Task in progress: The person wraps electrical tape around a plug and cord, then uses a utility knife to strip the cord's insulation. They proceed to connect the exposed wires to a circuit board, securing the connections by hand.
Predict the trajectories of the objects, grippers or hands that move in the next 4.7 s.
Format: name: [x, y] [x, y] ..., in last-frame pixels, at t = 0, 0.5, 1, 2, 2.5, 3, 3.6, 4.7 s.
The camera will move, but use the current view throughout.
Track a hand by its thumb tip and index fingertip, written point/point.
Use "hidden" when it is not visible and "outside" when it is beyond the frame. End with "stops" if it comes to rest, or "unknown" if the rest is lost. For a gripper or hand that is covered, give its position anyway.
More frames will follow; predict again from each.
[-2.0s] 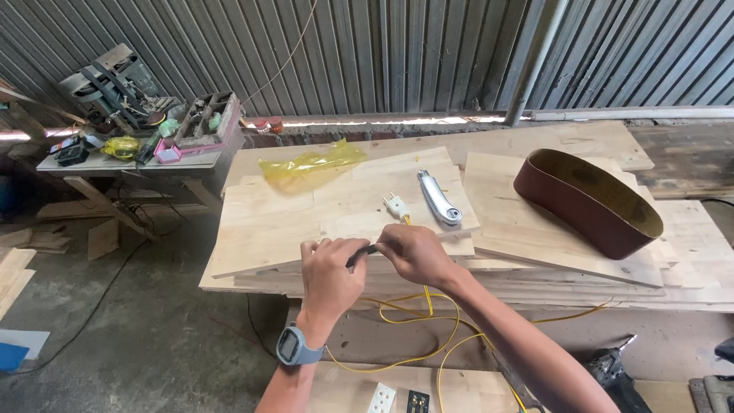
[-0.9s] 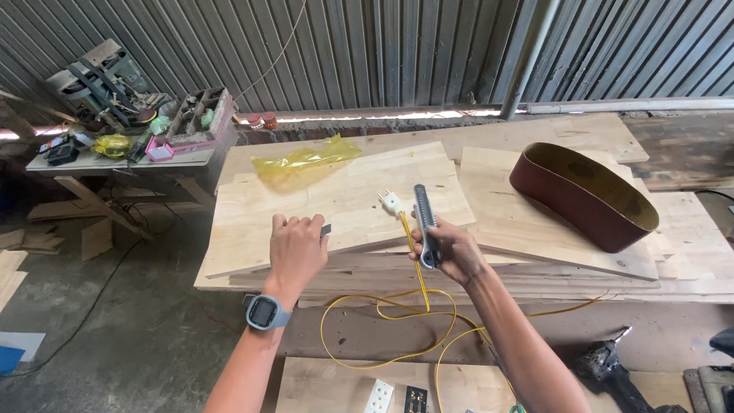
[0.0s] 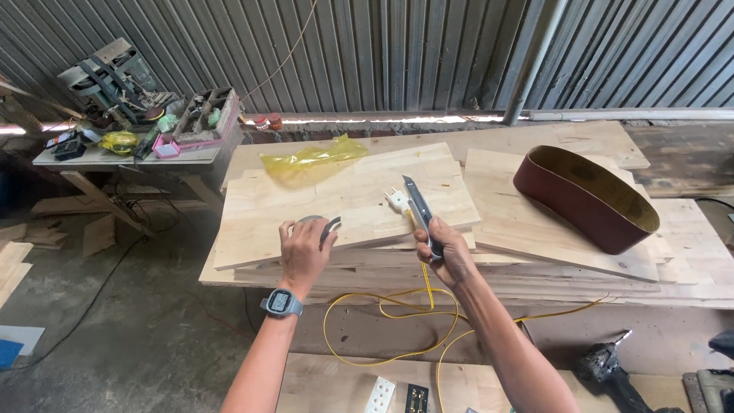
black electrical tape roll: [314, 228] [315, 222] [314, 218] [302, 222] [301, 222] [300, 221] [315, 235] [324, 241]
silver utility knife: [422, 217] [387, 232] [362, 243] [333, 246] [332, 243] [334, 250] [337, 250] [345, 265]
left hand: [337, 233]/[328, 225] [332, 234]/[335, 229] [335, 233]/[333, 238] [318, 238]/[314, 241] [313, 236]/[311, 243] [314, 238]/[321, 231] [311, 238]/[327, 234] [315, 239]/[333, 235]
right hand: [431, 218]/[424, 223] [392, 251]/[394, 229] [366, 263]/[369, 235] [338, 265]/[341, 238] [341, 269]/[336, 240] [344, 281]/[336, 249] [343, 276]/[339, 248] [356, 298]/[347, 263]

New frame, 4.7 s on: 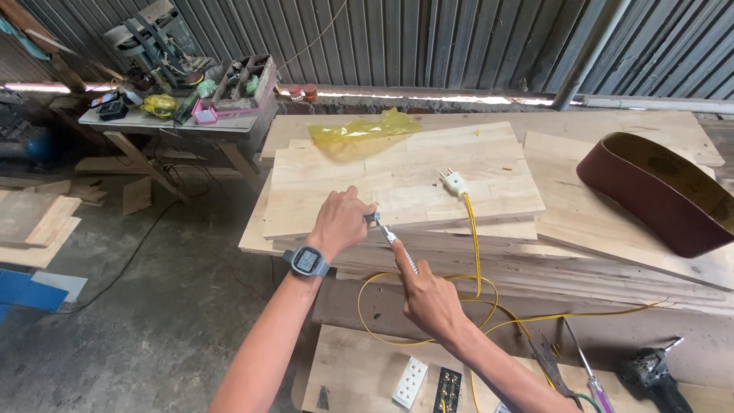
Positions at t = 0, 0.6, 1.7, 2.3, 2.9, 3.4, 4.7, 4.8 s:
black electrical tape roll: [369, 218] [354, 235] [388, 270] [468, 286] [513, 280] [527, 262] [484, 253] [482, 253]
silver utility knife: [397, 244] [511, 174] [513, 184] stops
white plug with yellow cord: [455, 184] [455, 184] [455, 184] [455, 184] [458, 180] [459, 198] [446, 234] [445, 235]
left hand: [361, 215]/[379, 212] [361, 228]/[368, 219] [396, 257]/[395, 253] [464, 275]/[463, 274] [467, 177]/[446, 193] [458, 196]/[454, 203] [448, 237]/[450, 239] [448, 235]/[447, 244]
right hand: [405, 279]/[396, 243] [504, 193]/[505, 168] [555, 253]/[544, 256] [491, 278]/[464, 277] [546, 276]/[511, 266] [538, 275]/[523, 278] [484, 270]/[482, 267] [481, 272]/[478, 264]

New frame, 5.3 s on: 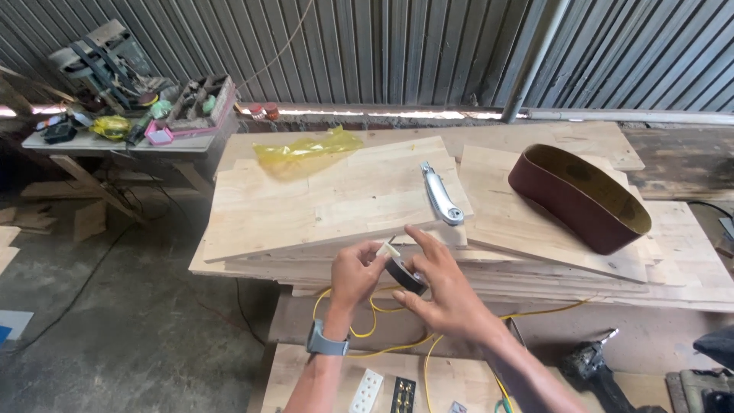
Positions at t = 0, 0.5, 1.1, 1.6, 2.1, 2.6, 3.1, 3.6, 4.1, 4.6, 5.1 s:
black electrical tape roll: [406, 275] [391, 256] [393, 243] [392, 252] [408, 289] [413, 259] [396, 271] [397, 262] [395, 273] [386, 294] [391, 263]
white plug with yellow cord: [387, 254] [399, 279] [402, 274] [386, 266] [375, 258] [407, 294] [417, 305] [420, 309] [379, 273] [377, 257] [403, 292]
left hand: [388, 254]/[391, 253] [395, 285]/[403, 280] [396, 283]/[396, 276] [379, 275]/[379, 291] [374, 264]/[370, 274] [406, 300]/[383, 313] [409, 314]/[394, 331] [411, 315]/[391, 336] [375, 271]/[374, 295] [374, 258]/[372, 277] [393, 294]/[397, 303]
right hand: [394, 295]/[411, 281] [410, 283]/[379, 246] [434, 275]/[391, 236] [392, 275]/[392, 263] [407, 315]/[405, 305] [433, 272]/[401, 261] [411, 255]/[384, 275] [418, 258]/[385, 262] [391, 300]/[388, 295] [383, 320]/[375, 304] [395, 257]/[380, 260]

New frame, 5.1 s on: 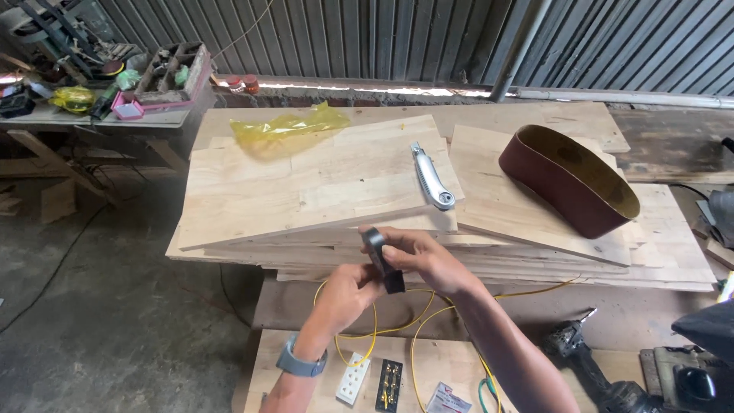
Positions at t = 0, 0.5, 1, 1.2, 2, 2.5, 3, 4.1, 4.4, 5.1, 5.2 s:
black electrical tape roll: [378, 251] [373, 245] [374, 237] [377, 240] [386, 241] [382, 263] [384, 282] [355, 256] [359, 264] [362, 294] [361, 304]
white plug with yellow cord: [391, 281] [387, 277] [372, 258] [366, 251] [384, 255] [386, 252] [390, 245] [370, 294] [369, 287] [363, 270] [365, 274]
left hand: [380, 281]/[384, 290] [378, 284]/[371, 301] [366, 266]/[371, 275] [362, 255]/[368, 265] [381, 263]/[375, 258] [388, 270]/[373, 253] [385, 298]/[379, 292] [346, 244]/[346, 249] [353, 252]/[345, 268] [368, 306]/[360, 288] [366, 317]/[361, 309]
right hand: [383, 245]/[367, 247] [382, 234]/[359, 242] [383, 260]/[373, 252] [380, 266]/[371, 264] [387, 261]/[386, 248] [389, 250]/[395, 252] [393, 242]/[400, 245] [376, 300]/[367, 289] [373, 289]/[357, 278] [367, 269]/[362, 270] [370, 272]/[363, 274]

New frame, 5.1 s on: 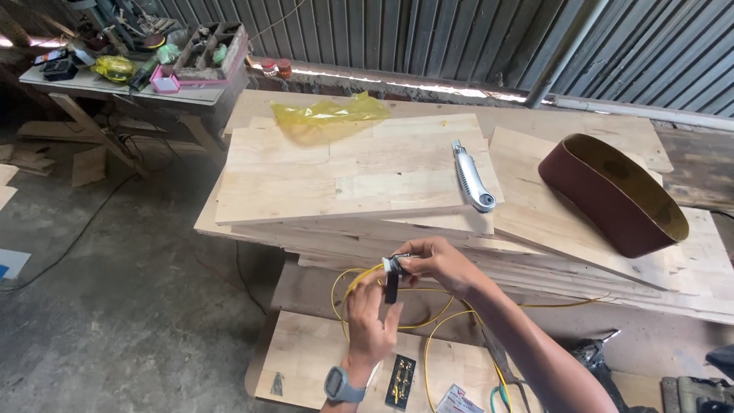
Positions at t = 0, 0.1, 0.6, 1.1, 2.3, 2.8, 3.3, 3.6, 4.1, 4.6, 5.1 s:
black electrical tape roll: [392, 287] [391, 297] [363, 261] [388, 287] [363, 268] [374, 263] [372, 262] [371, 278] [376, 291] [354, 261] [365, 262]
white plug with yellow cord: [395, 264] [396, 268] [389, 275] [390, 273] [390, 270] [386, 279] [386, 265] [386, 261] [390, 255] [384, 282] [397, 268]
left hand: [398, 300]/[391, 281] [397, 310]/[390, 302] [358, 264]/[369, 253] [375, 265]/[388, 267] [364, 256]/[357, 279] [372, 246]/[363, 266] [399, 306]/[362, 279] [376, 289]/[363, 280] [390, 301]/[374, 291] [346, 247]/[336, 238] [340, 243]/[340, 237]
right hand: [400, 263]/[393, 263] [401, 266]/[394, 267] [393, 280]/[390, 273] [399, 273]/[385, 262] [394, 273]/[387, 272] [396, 282]/[385, 274] [390, 261]/[382, 257] [390, 258]/[384, 258] [393, 256]/[390, 245] [391, 279]/[377, 276] [402, 263]/[391, 262]

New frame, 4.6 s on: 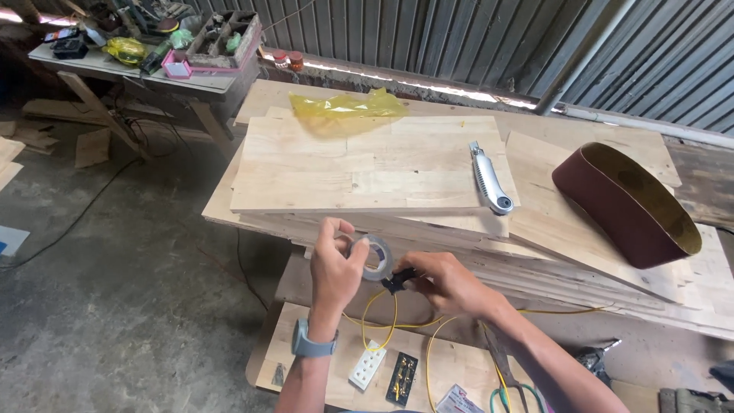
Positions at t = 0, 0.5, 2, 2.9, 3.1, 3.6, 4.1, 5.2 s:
black electrical tape roll: [369, 257] [379, 259] [378, 285] [387, 280] [383, 281] [374, 260] [391, 276] [390, 288]
white plug with yellow cord: [399, 280] [410, 267] [402, 261] [409, 266] [409, 262] [412, 268] [415, 259] [411, 256]
left hand: [362, 242]/[352, 234] [357, 239]/[355, 233] [389, 291]/[386, 308] [356, 245]/[373, 251] [423, 351]/[426, 339] [385, 272]/[352, 240] [388, 282]/[393, 246] [399, 290]/[393, 301]
right hand: [406, 277]/[393, 273] [415, 262]/[404, 260] [408, 260]/[402, 251] [418, 259]/[407, 259] [417, 260]/[406, 258] [416, 260]/[405, 268] [421, 252]/[412, 257] [416, 250]/[411, 244]

